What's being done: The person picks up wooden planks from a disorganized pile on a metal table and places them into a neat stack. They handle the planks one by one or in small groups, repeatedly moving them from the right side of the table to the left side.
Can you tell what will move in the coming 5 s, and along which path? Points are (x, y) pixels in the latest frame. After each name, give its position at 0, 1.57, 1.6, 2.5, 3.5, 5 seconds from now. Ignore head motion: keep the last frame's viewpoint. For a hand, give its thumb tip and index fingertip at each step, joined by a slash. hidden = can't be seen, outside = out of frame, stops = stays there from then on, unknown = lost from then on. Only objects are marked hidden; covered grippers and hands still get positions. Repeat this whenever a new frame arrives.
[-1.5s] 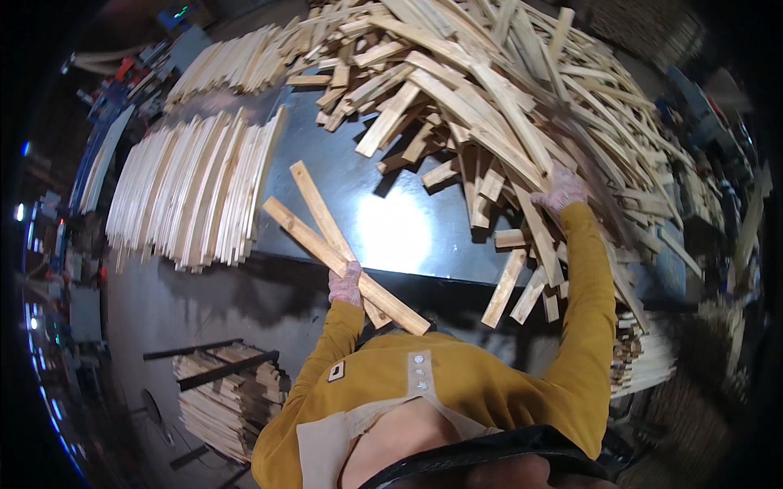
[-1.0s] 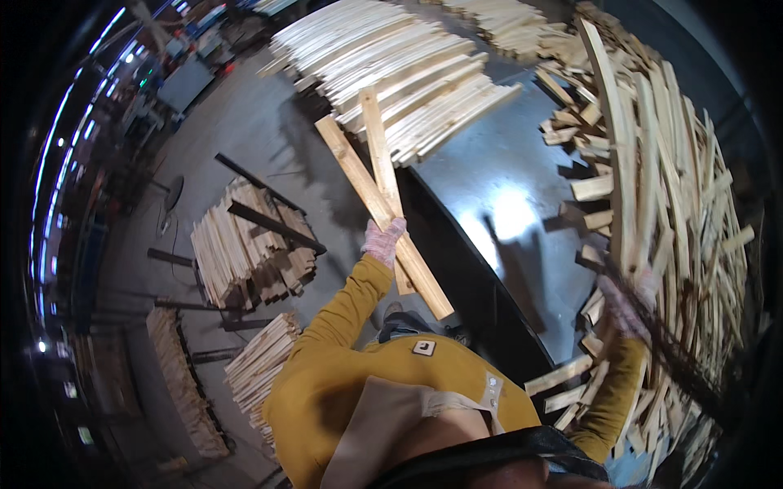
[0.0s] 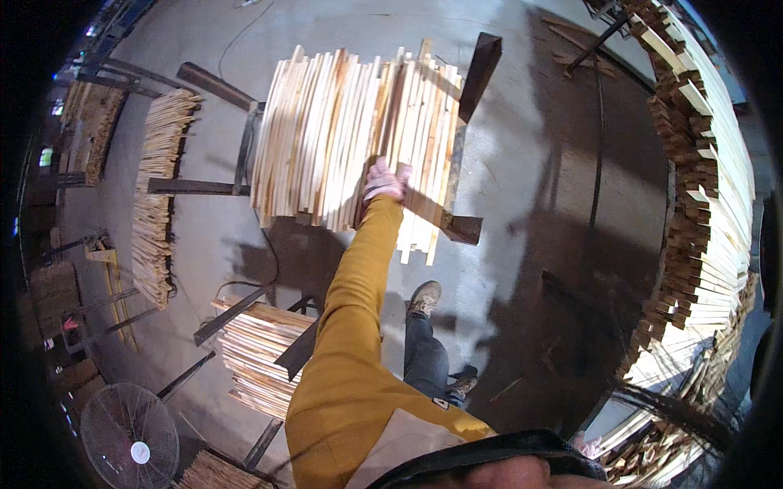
bundle of pale wooden planks: hidden (630, 425) (631, 418) (618, 404) (611, 407) (614, 424)
few curved wooden planks: hidden (596, 435) (599, 437) (613, 426) hidden hidden
left hand: (399, 168)/(378, 162) (579, 447)/(586, 434) (576, 443)/(583, 430) (569, 433)/(566, 424) (577, 434)/(565, 413) (590, 429)/(589, 419)
right hand: (582, 436)/(602, 438) (526, 469)/(540, 468) (530, 471)/(541, 466) (567, 441)/(582, 444) (564, 423)/(567, 408) (575, 454)/(573, 438)

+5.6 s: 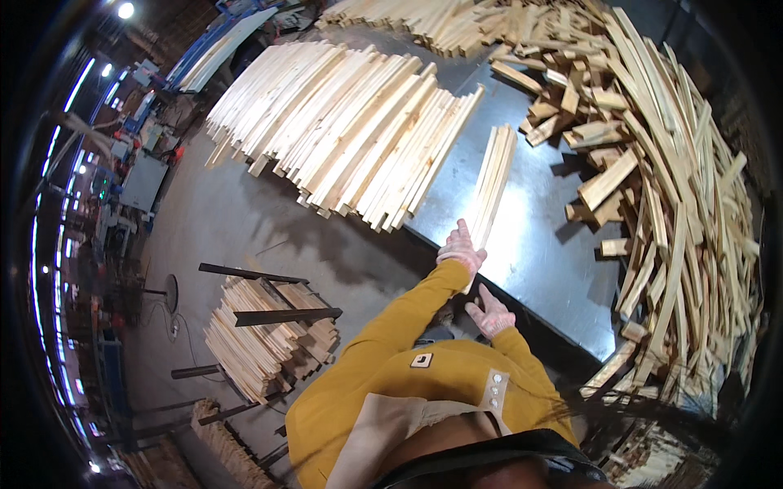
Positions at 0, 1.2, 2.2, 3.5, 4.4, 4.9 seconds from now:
long flat wooden plank: hidden (669, 255) (670, 302) (468, 202) outside (642, 475)
small bunch of wooden planks: hidden hidden (652, 366) (529, 229) (508, 229) (552, 268)
left hand: (481, 255)/(453, 219) (540, 300)/(540, 261) (629, 366)/(626, 351) (465, 249)/(484, 262) (522, 242)/(505, 212) (569, 275)/(554, 252)
right hand: (468, 308)/(484, 286) (648, 310)/(669, 306) (649, 415)/(663, 402) (506, 245)/(522, 233) outside (626, 469)/(631, 469)

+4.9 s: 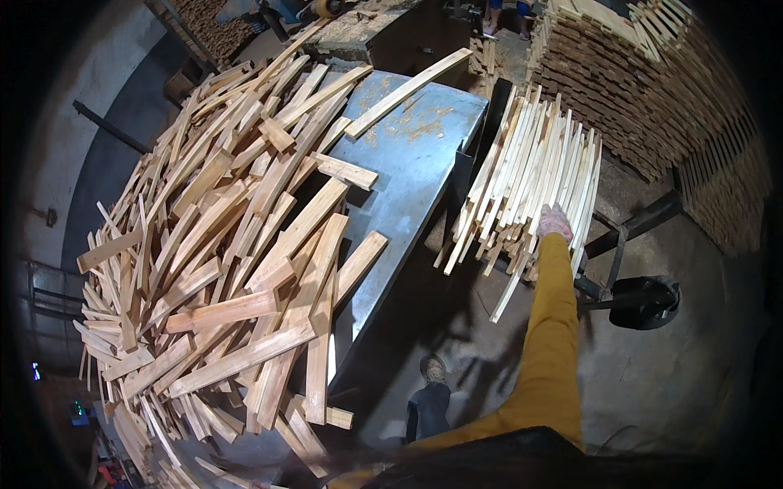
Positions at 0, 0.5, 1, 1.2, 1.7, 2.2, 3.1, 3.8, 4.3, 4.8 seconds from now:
small bunch of wooden planks: (232, 477) (254, 487) outside outside (238, 469) (227, 465) (225, 483) outside outside outside
brownish wooden plank: hidden hidden hidden hidden hidden hidden hidden (192, 456) (200, 437) (219, 479)
left hand: (235, 462)/(226, 466) (245, 483)/(250, 473) outside outside (271, 485)/(278, 479) outside/(270, 480) outside outside outside outside
right hand: (543, 231)/(547, 214) (325, 411)/(319, 407) outside outside (195, 451)/(208, 454) outside/(268, 483) (213, 371)/(176, 347) (192, 449)/(187, 426) (218, 423)/(200, 408) (237, 484)/(250, 486)

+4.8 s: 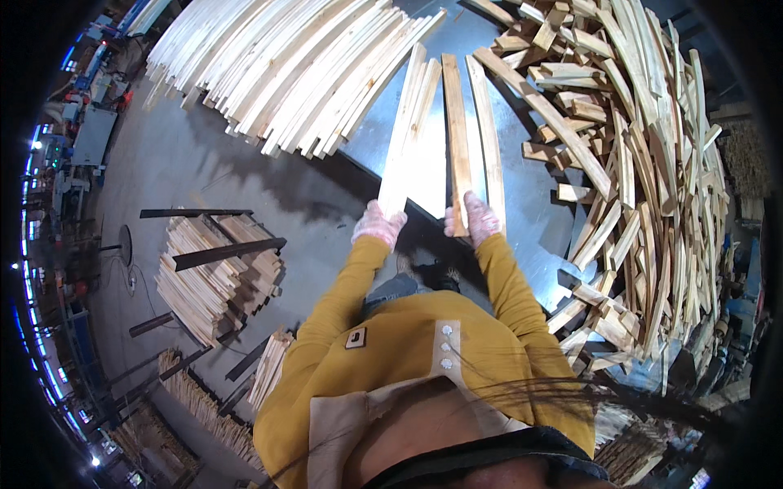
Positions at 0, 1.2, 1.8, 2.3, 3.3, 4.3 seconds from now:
small bunch of wooden planks: (407, 134) (408, 125) (417, 120) (433, 137) (316, 36) (242, 25)
pale wooden slat: (489, 141) (478, 125) (729, 146) hidden hidden hidden
curved tan wooden plank: (548, 116) (548, 116) (520, 104) (495, 144) (478, 128) (470, 100)
left hand: (402, 215)/(376, 208) (397, 201)/(375, 197) (413, 201)/(380, 178) (403, 182)/(413, 191) (295, 128)/(262, 102) (224, 63)/(219, 52)
right hand: (469, 190)/(455, 200) (466, 200)/(487, 176) (544, 174)/(563, 153) (425, 206)/(442, 186) (473, 223)/(495, 190) (478, 179)/(471, 175)

